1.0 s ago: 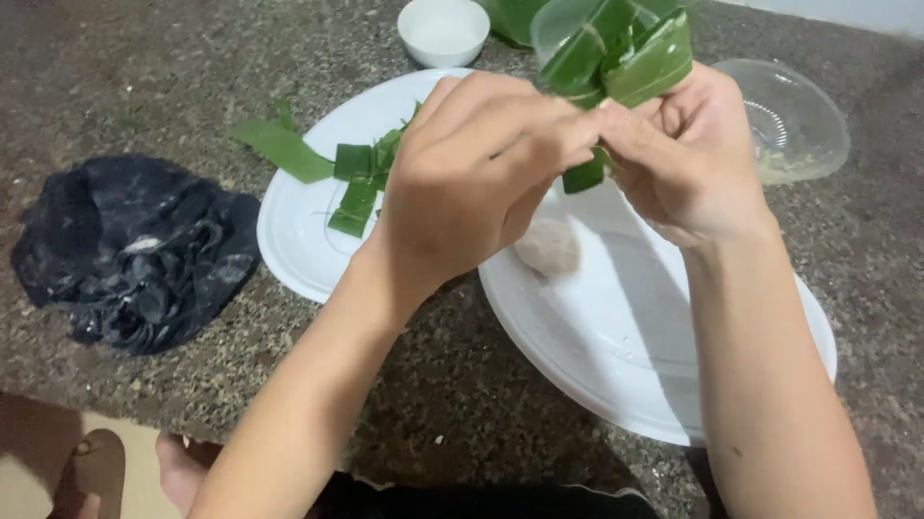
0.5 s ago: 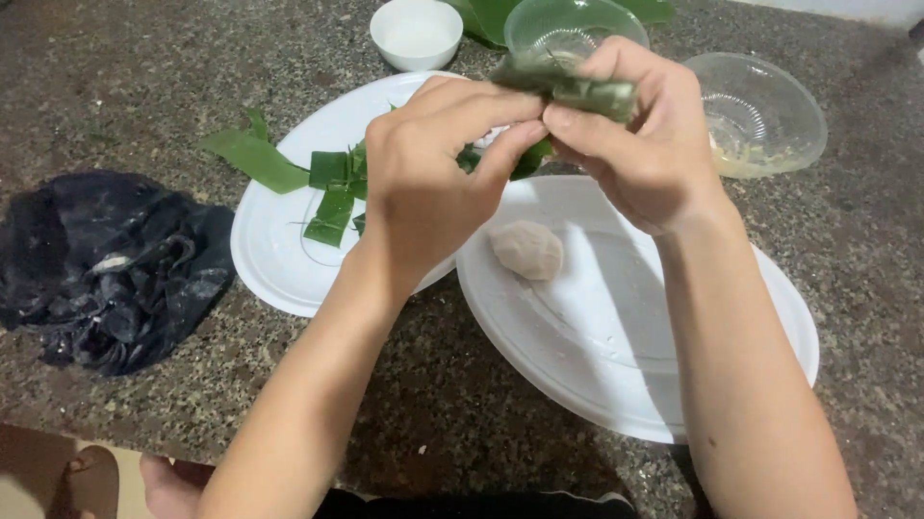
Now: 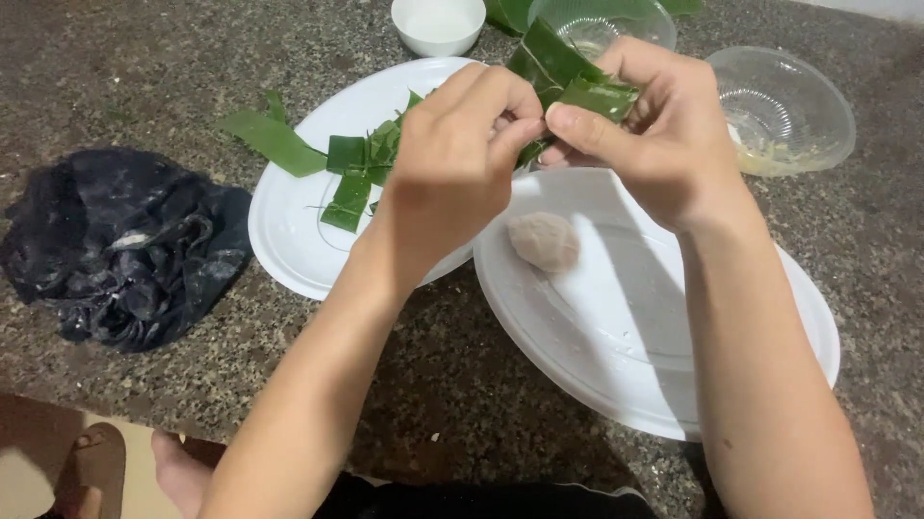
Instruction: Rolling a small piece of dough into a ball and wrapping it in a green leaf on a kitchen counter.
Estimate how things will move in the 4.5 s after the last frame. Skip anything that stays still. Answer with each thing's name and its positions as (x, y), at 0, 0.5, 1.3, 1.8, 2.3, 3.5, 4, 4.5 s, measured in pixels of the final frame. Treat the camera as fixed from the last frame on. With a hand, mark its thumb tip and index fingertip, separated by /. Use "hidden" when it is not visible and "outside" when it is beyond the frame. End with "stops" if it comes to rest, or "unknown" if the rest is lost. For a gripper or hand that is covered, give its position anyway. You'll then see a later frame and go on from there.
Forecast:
torn green banana leaf strip: (570, 82) (579, 118) (574, 103) (574, 111) (492, 51) hidden hidden hidden
left hand: (527, 112)/(525, 134) (540, 118)/(534, 147) (526, 116)/(529, 122) (507, 97)/(494, 81) outside (301, 245)/(317, 253) (906, 137)/outside unknown
right hand: (550, 116)/(576, 112) (546, 147)/(584, 117) (594, 135)/(643, 119) (574, 149)/(623, 139) (542, 157)/(551, 109) (710, 2)/(620, 59) (905, 159)/outside (901, 190)/(858, 55)

